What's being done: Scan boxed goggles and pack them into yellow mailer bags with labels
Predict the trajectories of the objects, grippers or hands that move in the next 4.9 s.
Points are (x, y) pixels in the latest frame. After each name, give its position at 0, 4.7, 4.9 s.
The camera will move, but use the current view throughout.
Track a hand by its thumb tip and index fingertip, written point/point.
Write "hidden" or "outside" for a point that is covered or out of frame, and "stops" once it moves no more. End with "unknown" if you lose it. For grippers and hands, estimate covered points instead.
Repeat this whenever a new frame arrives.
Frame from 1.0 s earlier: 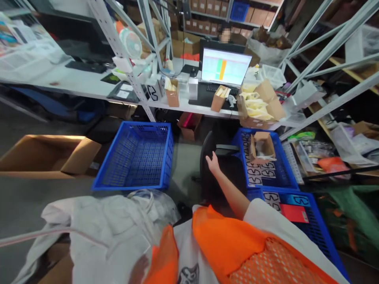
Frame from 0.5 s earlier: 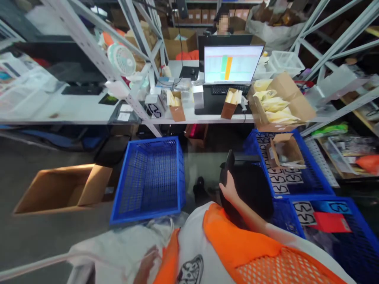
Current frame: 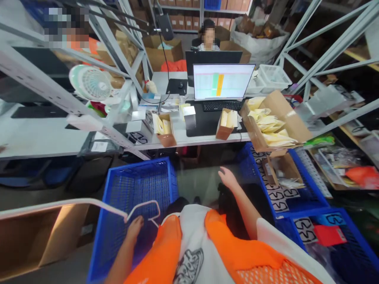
white goggles box: hidden (362, 162) (321, 155)
small cardboard box of yellow mailers: (226, 124) (224, 114) (227, 113)
left hand: (146, 213)/(147, 214) (225, 121)/(224, 122) (226, 119)/(225, 120)
right hand: (220, 172)/(220, 167) (354, 180)/(376, 194) (318, 173)/(338, 183)

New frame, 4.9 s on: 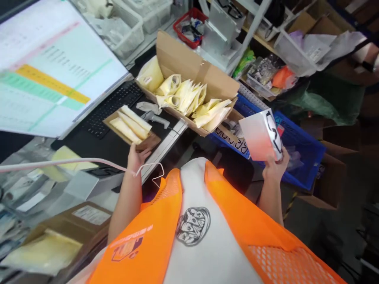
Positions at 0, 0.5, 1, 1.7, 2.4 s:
white goggles box: (262, 136) (134, 180) (105, 179) (103, 177) (103, 177)
white goggles box: (94, 180) (90, 187) (101, 199) (119, 220) (119, 212)
left hand: (137, 145)/(140, 142) (95, 182)/(67, 189) unknown
right hand: (266, 155)/(282, 148) (161, 181)/(161, 159) (131, 179)/(127, 164) (122, 212)/(140, 203) (131, 195)/(150, 187)

